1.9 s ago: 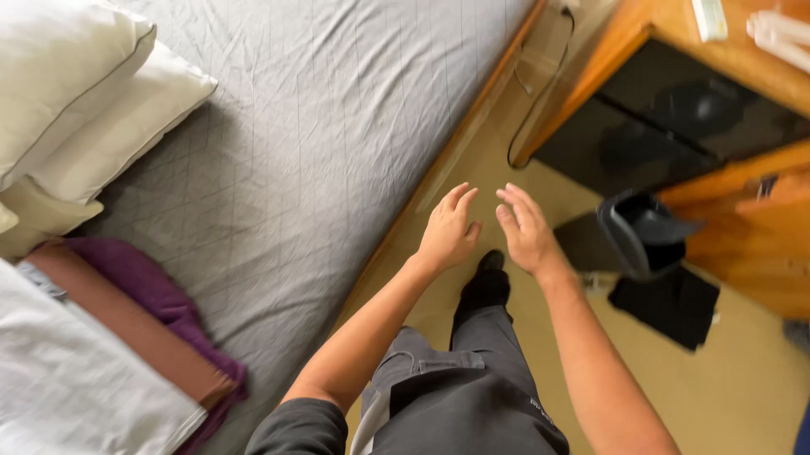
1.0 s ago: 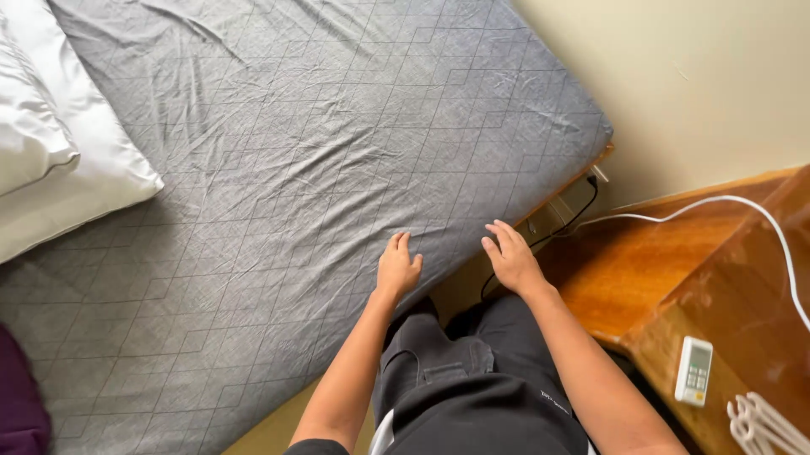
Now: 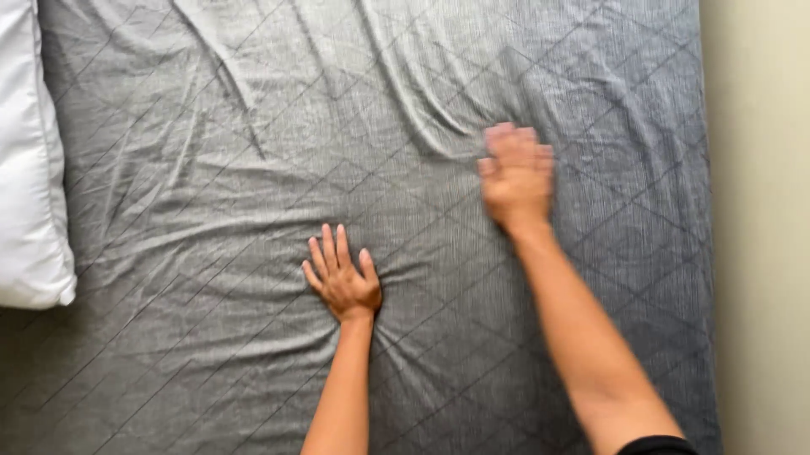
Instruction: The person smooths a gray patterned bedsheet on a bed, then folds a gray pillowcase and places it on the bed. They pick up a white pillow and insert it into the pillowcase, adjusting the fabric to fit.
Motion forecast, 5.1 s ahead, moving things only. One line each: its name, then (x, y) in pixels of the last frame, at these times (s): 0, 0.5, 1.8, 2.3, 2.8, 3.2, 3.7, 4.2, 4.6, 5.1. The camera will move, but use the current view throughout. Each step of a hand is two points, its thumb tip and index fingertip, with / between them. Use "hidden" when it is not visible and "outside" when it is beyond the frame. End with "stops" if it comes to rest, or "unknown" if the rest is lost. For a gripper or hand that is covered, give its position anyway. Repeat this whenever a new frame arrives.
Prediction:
left hand: (364, 251)/(338, 227) (360, 248)/(336, 224) (359, 247)/(334, 223) (360, 258)/(336, 231) (357, 256)/(333, 235) (349, 252)/(324, 232) (340, 222)/(314, 197) (483, 305)/(454, 270) outside outside
right hand: (484, 162)/(496, 128) (513, 118)/(519, 83) (662, 2)/outside (633, 82)/(660, 49) (747, 151)/(743, 144) (759, 215)/(755, 210) (745, 255)/(750, 241) (698, 314)/(729, 280) (568, 432)/(566, 400) (663, 452)/(680, 432)

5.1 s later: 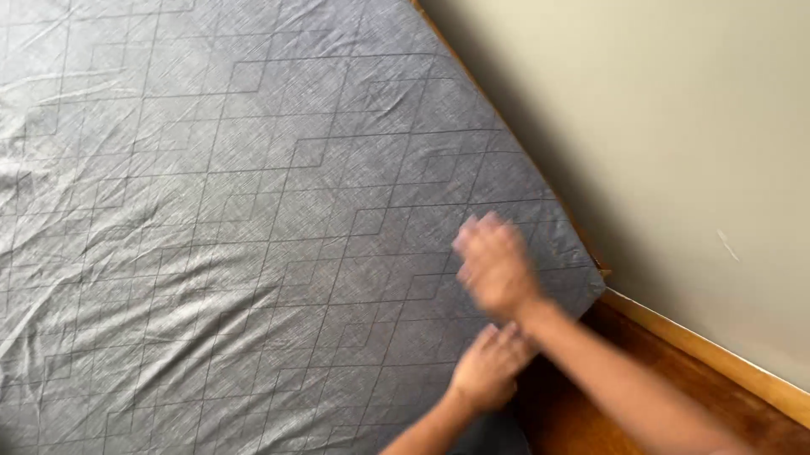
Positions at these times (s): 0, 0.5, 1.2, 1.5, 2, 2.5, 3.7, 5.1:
left hand: (517, 384)/(530, 345) (470, 319)/(464, 279) (361, 414)/(337, 383) outside outside (272, 395)/(237, 378) outside outside
right hand: (477, 260)/(477, 238) (531, 225)/(542, 198) (460, 194)/(469, 163) (237, 393)/(213, 357) (245, 285)/(248, 243) (323, 427)/(313, 421) outside (275, 361)/(272, 339)

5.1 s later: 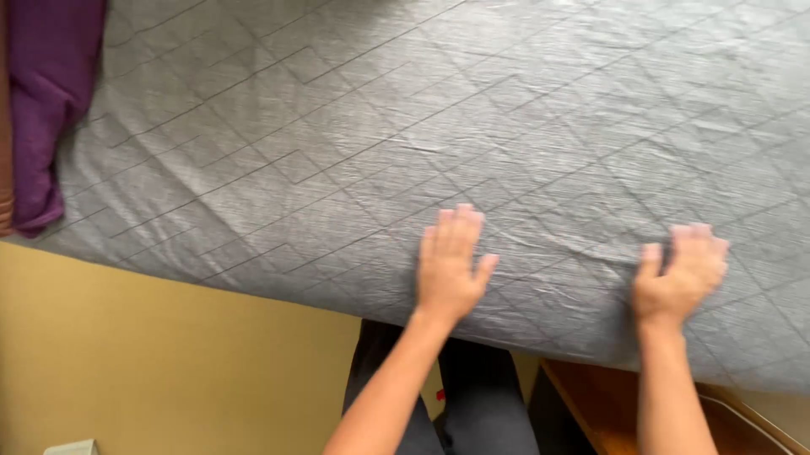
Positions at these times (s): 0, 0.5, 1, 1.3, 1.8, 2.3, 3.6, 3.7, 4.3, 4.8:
left hand: (492, 256)/(473, 213) (290, 364)/(256, 355) (343, 349)/(298, 326) (279, 302)/(241, 272) (244, 63)/(227, 12) (163, 288)/(175, 257) (245, 259)/(241, 225) (221, 291)/(207, 261) (73, 257)/(49, 246) (15, 235)/outside
right hand: (649, 246)/(672, 226) (415, 446)/(404, 405) (469, 304)/(466, 272) (389, 267)/(387, 230) (295, 32)/outside (195, 309)/(182, 277) (246, 275)/(254, 245) (243, 317)/(246, 292) (190, 192)/(200, 154) (79, 260)/(94, 233)

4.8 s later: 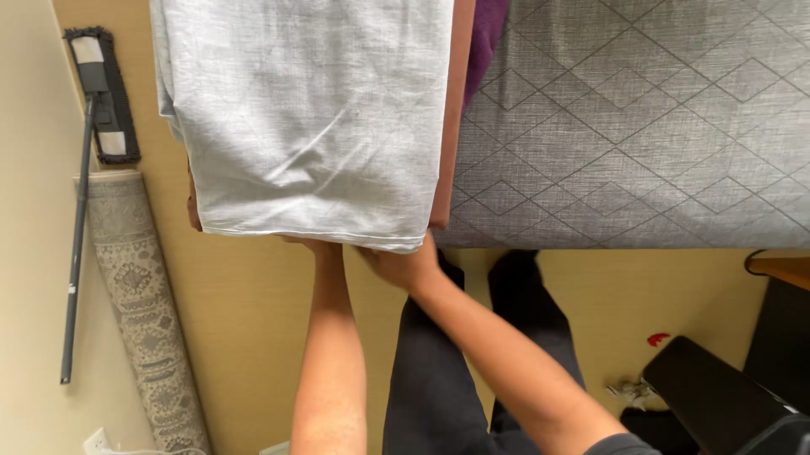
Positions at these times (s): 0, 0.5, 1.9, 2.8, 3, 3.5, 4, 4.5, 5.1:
left hand: (270, 228)/(243, 221) (262, 218)/(245, 212) (449, 251)/(428, 218) (517, 286)/(490, 269) (520, 259)/(498, 242) (496, 234)/(492, 218) (423, 240)/(410, 227) (352, 247)/(340, 230) (353, 248)/(349, 225)
right hand: (360, 243)/(362, 211) (544, 234)/(565, 212) (475, 235)/(491, 217) (554, 229)/(570, 212) (554, 226)/(568, 212) (508, 264)/(525, 226) (472, 263)/(474, 233) (437, 279)/(441, 241) (372, 249)/(376, 212)

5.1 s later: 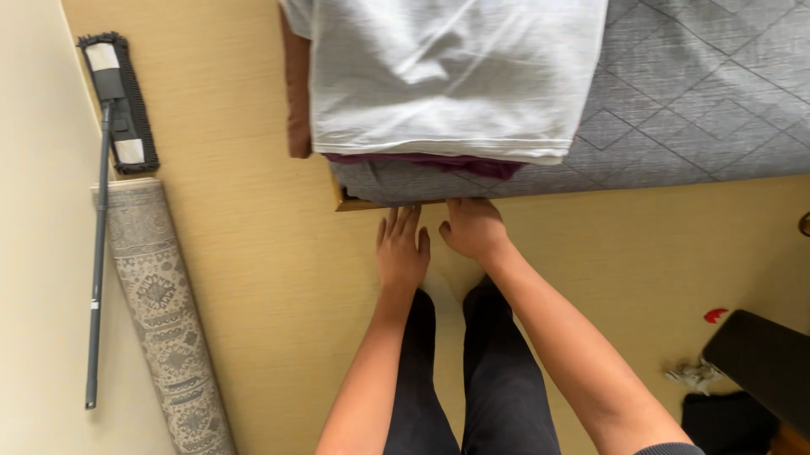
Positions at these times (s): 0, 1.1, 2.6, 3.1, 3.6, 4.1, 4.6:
light gray pillowcase: (449, 63) (449, 63) (530, 12) (562, 221) (656, 258) outside (720, 88)

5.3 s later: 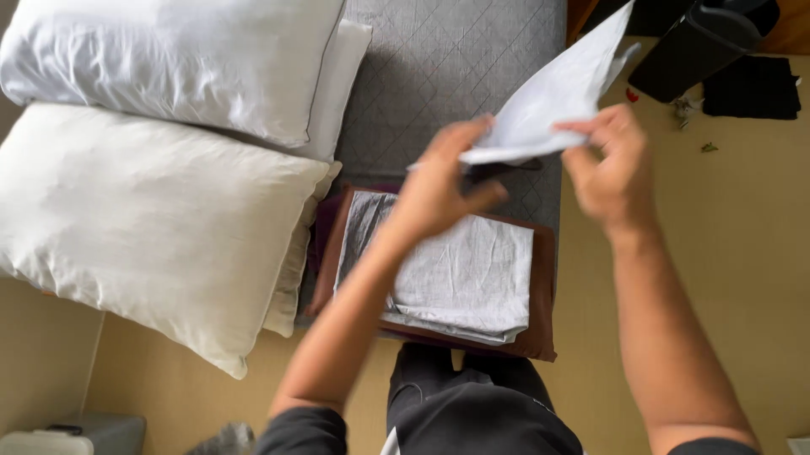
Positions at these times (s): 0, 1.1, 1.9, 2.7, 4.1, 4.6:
light gray pillowcase: (551, 107) (582, 214) (382, 113) (354, 101) (424, 68) (420, 86)
left hand: (500, 193)/(489, 120) (386, 240)/(384, 231) (321, 156)/(305, 156) (406, 91)/(390, 79) (411, 107)/(394, 112) (414, 111)/(381, 138)
right hand: (572, 151)/(560, 131) outside (474, 9)/outside (412, 59)/(412, 61) outside/(414, 21) outside/(403, 13)

